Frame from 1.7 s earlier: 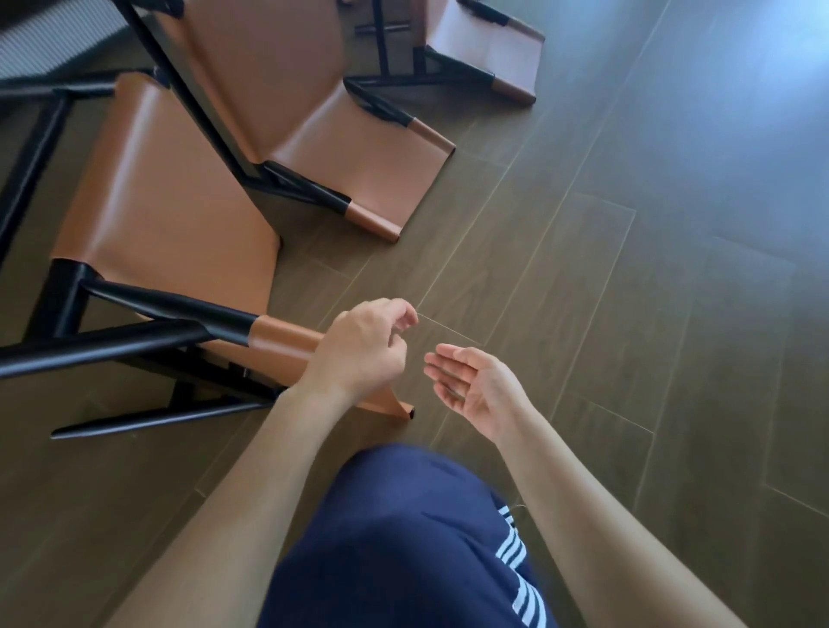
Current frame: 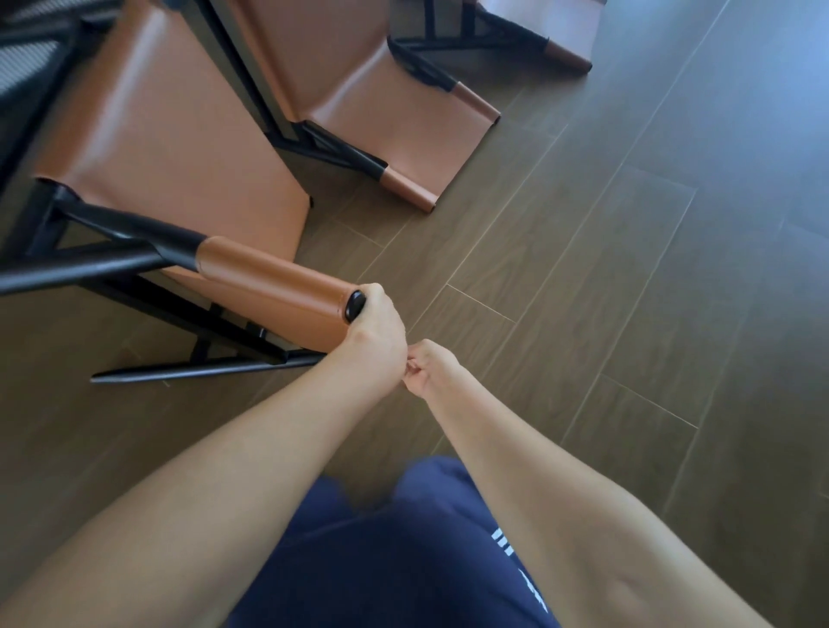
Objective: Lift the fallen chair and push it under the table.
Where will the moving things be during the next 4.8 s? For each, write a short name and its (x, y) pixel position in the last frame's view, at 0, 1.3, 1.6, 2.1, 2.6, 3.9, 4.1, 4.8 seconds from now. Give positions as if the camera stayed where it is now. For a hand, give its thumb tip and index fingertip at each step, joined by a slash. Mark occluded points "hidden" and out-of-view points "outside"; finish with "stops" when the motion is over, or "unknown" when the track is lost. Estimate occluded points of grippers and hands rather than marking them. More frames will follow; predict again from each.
tan leather chair with black legs: (181, 214) outside outside outside outside outside outside outside
left hand: (371, 345)/(369, 334) outside outside unknown
right hand: (407, 369)/(406, 358) outside outside outside outside outside outside outside

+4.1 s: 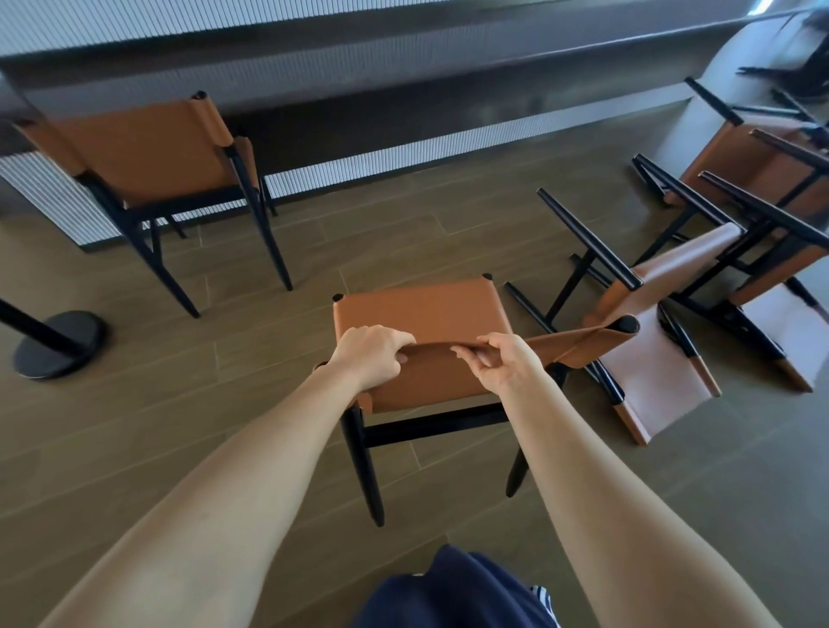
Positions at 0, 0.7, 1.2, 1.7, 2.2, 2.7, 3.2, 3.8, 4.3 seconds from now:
tan leather chair with black legs: (427, 347) (433, 403) (440, 417) (461, 405) (474, 391) (473, 382) (466, 331) (452, 279) (438, 235)
left hand: (396, 348)/(415, 341) (410, 436)/(427, 421) (444, 440)/(443, 436) (417, 429)/(440, 456) (426, 410)/(426, 425) (435, 422)/(424, 419) (428, 351)/(421, 342) (410, 255)/(409, 248) (400, 190)/(403, 193)
right hand: (470, 345)/(474, 337) (481, 411)/(485, 415) (511, 416)/(513, 416) (522, 422)/(521, 426) (523, 420)/(517, 413) (518, 409)/(514, 401) (506, 338)/(508, 324) (486, 247)/(486, 237) (469, 189)/(467, 183)

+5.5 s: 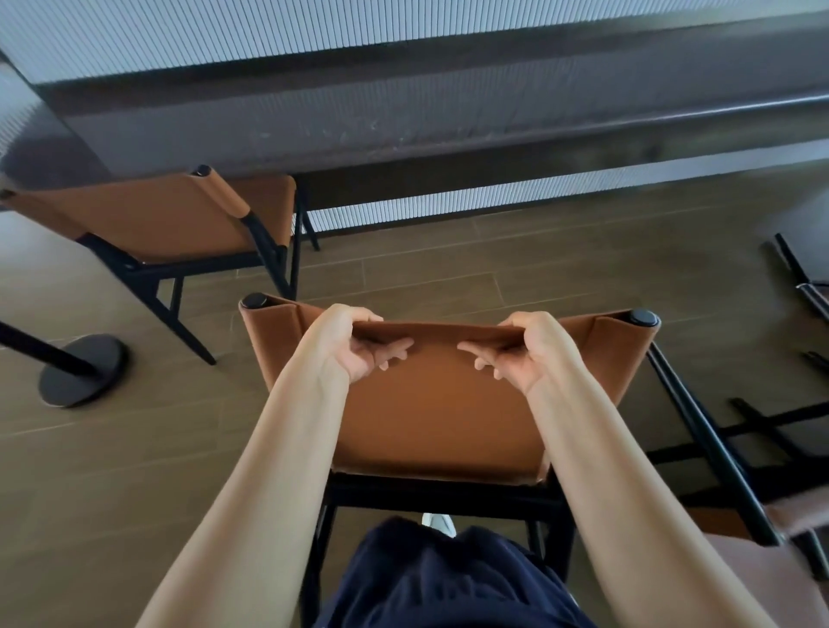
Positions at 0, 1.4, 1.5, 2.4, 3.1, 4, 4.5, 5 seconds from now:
tan leather chair with black legs: (440, 401) (394, 187) (395, 179) (394, 151) (383, 109) (381, 133) (379, 137) (377, 144)
left hand: (385, 330)/(394, 335) (357, 158)/(355, 150) (359, 157)/(358, 153) (355, 125)/(360, 125) (344, 87)/(342, 77) (345, 105)/(347, 102) (346, 112)/(349, 107) (344, 137)/(342, 129)
right hand: (494, 332)/(489, 332) (441, 163)/(446, 161) (438, 160)/(442, 156) (426, 123)/(429, 125) (414, 79)/(417, 71) (411, 99)/(410, 97) (414, 108)/(414, 104) (412, 130)/(413, 125)

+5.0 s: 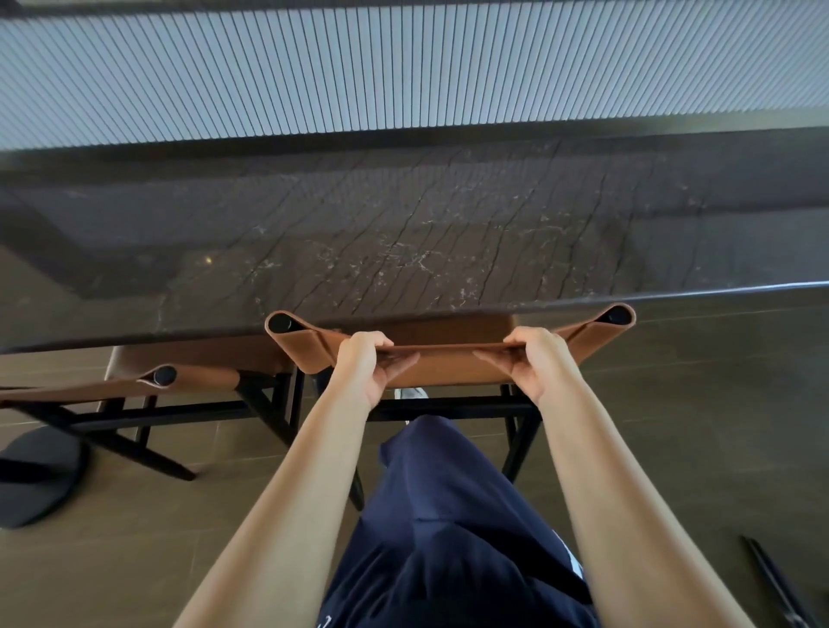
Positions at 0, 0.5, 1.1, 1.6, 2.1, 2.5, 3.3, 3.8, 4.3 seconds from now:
tan leather chair with black legs: (443, 363) (441, 350) (438, 346) (442, 345) (440, 348) (435, 352) (438, 358) stops
left hand: (390, 348)/(390, 337) (390, 340)/(385, 328) (402, 357)/(400, 345) (399, 332)/(402, 336) (391, 348)/(388, 340) (387, 356)/(384, 347) (391, 371)/(389, 360) (391, 372)/(390, 363) (391, 376)/(391, 366)
right hand: (501, 345)/(500, 329) (490, 338)/(493, 324) (492, 349)/(497, 334) (502, 331)/(496, 326) (500, 346)/(494, 337) (497, 354)/(492, 340) (504, 362)/(499, 348) (505, 364)/(500, 351) (505, 367)/(501, 355)

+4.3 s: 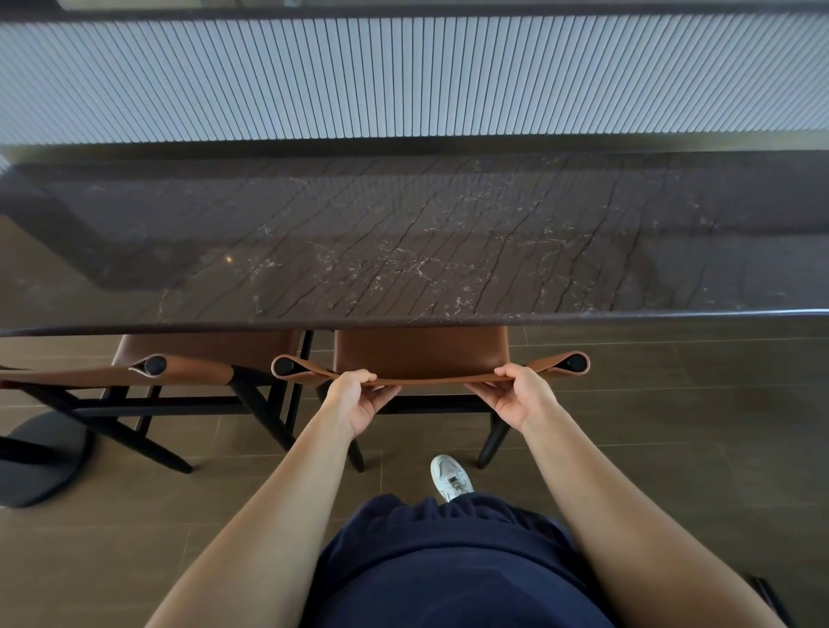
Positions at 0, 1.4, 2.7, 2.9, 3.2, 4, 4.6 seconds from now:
tan leather chair with black legs: (422, 366) (423, 380) (426, 388) stops
left hand: (376, 379)/(378, 370) (375, 395)/(373, 385) (372, 394)/(377, 391) (417, 430)/(436, 428) (561, 543)/(587, 548) outside unknown
right hand: (493, 377)/(491, 365) (508, 397)/(511, 391) (541, 406)/(532, 401) (611, 468)/(590, 451) outside unknown

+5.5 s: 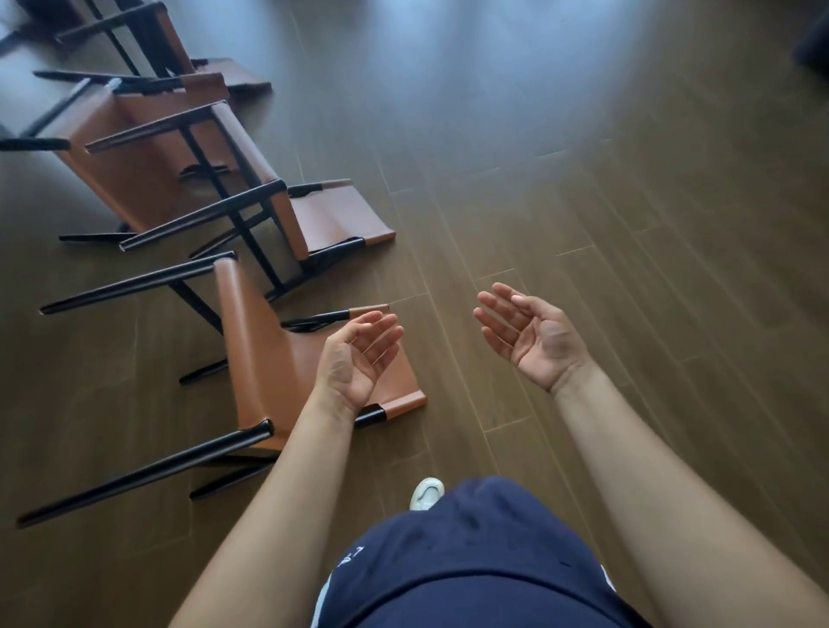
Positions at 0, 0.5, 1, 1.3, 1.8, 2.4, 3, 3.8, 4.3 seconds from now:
left hand: (373, 328)/(384, 315) (445, 235)/(453, 225) (429, 182)/(433, 172) (407, 163)/(409, 150) (399, 149)/(393, 138) (435, 189)/(426, 182) (423, 253)/(415, 253) (390, 345)/(382, 335) (395, 341)/(384, 340)
right hand: (509, 298)/(493, 286) (549, 197)/(533, 190) (509, 140)/(497, 138) (470, 120)/(458, 119) (416, 101)/(409, 109) (422, 157)/(419, 165) (400, 218)/(399, 226) (386, 319)/(386, 326) (392, 326)/(390, 331)

